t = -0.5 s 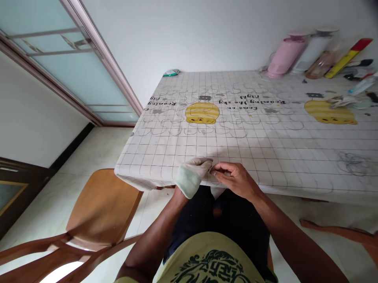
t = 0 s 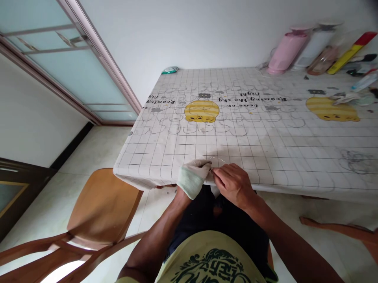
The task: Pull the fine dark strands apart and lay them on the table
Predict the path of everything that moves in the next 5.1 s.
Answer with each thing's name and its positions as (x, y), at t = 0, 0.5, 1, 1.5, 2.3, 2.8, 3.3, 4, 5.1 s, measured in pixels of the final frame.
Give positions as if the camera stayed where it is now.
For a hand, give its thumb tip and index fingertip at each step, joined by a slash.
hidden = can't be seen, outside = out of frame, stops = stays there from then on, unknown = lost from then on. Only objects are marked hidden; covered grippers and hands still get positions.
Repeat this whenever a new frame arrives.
fine dark strand: (211, 169) (222, 169) (222, 170) (214, 173) (215, 179) (213, 171) (213, 168) (211, 168) (211, 170)
left hand: (209, 164)/(212, 162) (225, 174)/(229, 173) (216, 174)/(219, 180) (203, 176)/(208, 181) (205, 175)/(205, 169) (211, 164)/(214, 160) (209, 166)/(213, 164) (206, 159)/(210, 158) (189, 169)/(193, 168)
right hand: (216, 174)/(211, 177) (224, 167)/(221, 166) (226, 167)/(224, 166) (223, 172)/(218, 173) (221, 180)/(217, 183) (219, 173)/(216, 176) (223, 168)/(215, 165) (217, 173)/(214, 170) (221, 170)/(221, 174)

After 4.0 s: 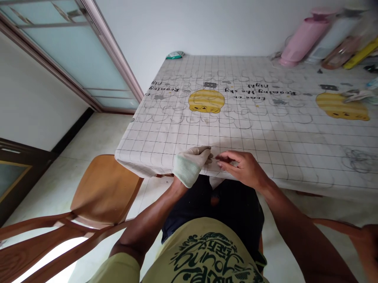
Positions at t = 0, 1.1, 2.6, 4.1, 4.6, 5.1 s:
fine dark strand: (213, 158) (213, 160) (226, 161) (372, 150) (373, 160) (377, 157)
left hand: (209, 149)/(213, 148) (192, 158)/(195, 157) (216, 165)/(218, 171) (201, 150)/(200, 143) (201, 149)/(199, 144) unknown
right hand: (219, 164)/(217, 160) (224, 160)/(223, 165) (233, 166)/(228, 162) outside/(368, 144) (377, 162)/outside outside

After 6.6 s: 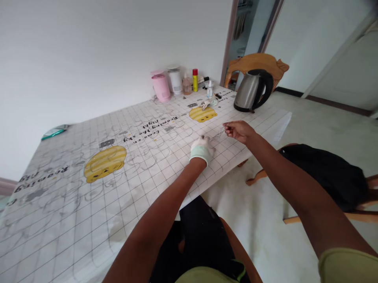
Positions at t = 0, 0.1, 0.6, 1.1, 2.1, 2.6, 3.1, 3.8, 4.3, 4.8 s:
fine dark strand: (221, 131) (222, 131) (225, 130) (227, 130) (215, 131) (212, 131) (228, 123) (157, 172) (129, 196) (127, 199)
tangle of fine dark strands: (215, 141) (215, 140) (222, 140) (224, 141) (214, 141) (219, 141) stops
left hand: (214, 148)/(211, 140) (213, 147)/(211, 141) (208, 143)/(207, 145) (221, 140)/(222, 138) (206, 128)/(211, 124) unknown
right hand: (222, 125)/(225, 124) (223, 126)/(225, 125) (228, 125)/(226, 122) (230, 127)/(227, 124) (219, 135)/(216, 132) (217, 128)/(216, 131) (226, 123)/(231, 123) (156, 171)/(158, 176) (130, 196)/(132, 197) (128, 196)/(128, 201)

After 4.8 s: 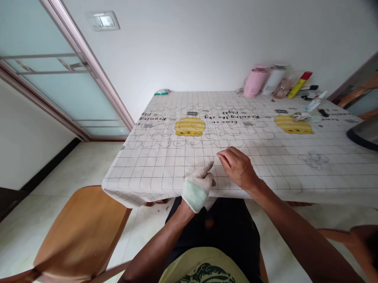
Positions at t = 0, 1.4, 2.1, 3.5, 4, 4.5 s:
fine dark strand: (216, 158) (210, 160) (211, 170) (218, 180) (215, 183) (213, 179)
left hand: (208, 175)/(212, 163) (204, 164)/(207, 162) (208, 174)/(212, 172) (221, 188)/(225, 193) (223, 188)/(223, 193) (216, 190)/(215, 182)
right hand: (221, 156)/(219, 160) (218, 157)/(215, 156) (212, 164)/(212, 164) (218, 171)/(220, 170) (221, 170)/(215, 175) (217, 180)/(214, 177)

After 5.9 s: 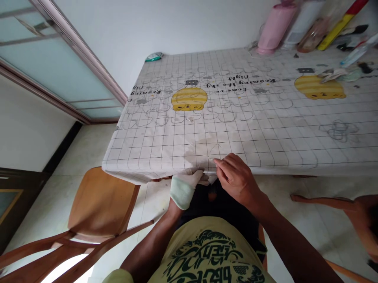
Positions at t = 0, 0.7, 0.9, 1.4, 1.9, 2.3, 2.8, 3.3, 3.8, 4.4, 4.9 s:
fine dark strand: (210, 165) (206, 162) (206, 158) (204, 161) (203, 164) (202, 164) (203, 170) (204, 176) (206, 161) (202, 167) (204, 179)
left hand: (203, 169)/(206, 171) (201, 162)/(204, 158) (202, 164)/(206, 161) (199, 163)/(203, 163) (199, 162)/(203, 163) (199, 160)/(203, 163) (198, 158)/(201, 153) (193, 156)/(197, 151) (200, 165)/(203, 163) (197, 159)/(202, 167) (199, 160)/(202, 169)
right hand: (221, 166)/(209, 163) (216, 163)/(213, 150) (215, 159)/(204, 152) (214, 157)/(209, 145) (208, 166)/(202, 166) (208, 168)/(202, 169) (209, 175)/(203, 179) (212, 170)/(204, 171) (216, 162)/(206, 158) (213, 172)/(201, 169) (214, 174)/(204, 173)

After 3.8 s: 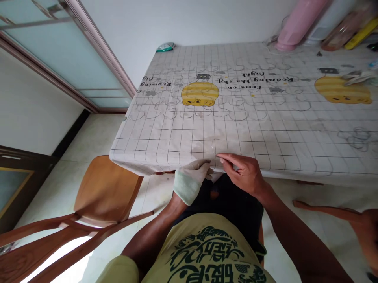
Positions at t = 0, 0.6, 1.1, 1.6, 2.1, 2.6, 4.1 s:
fine dark strand: (214, 159) (209, 165) (211, 177) (212, 177) (216, 159) (218, 164) (216, 163)
left hand: (207, 163)/(210, 161) (205, 157)/(209, 164) (206, 158)/(209, 166) (217, 156)/(215, 158) (205, 151)/(209, 149) (214, 166)/(218, 172) (202, 169)/(206, 166)
right hand: (225, 161)/(214, 156) (220, 170)/(208, 167) (221, 173)/(211, 172) (223, 173)/(209, 170) (230, 165)/(220, 162) (231, 169)/(219, 164) (230, 166)/(222, 162)

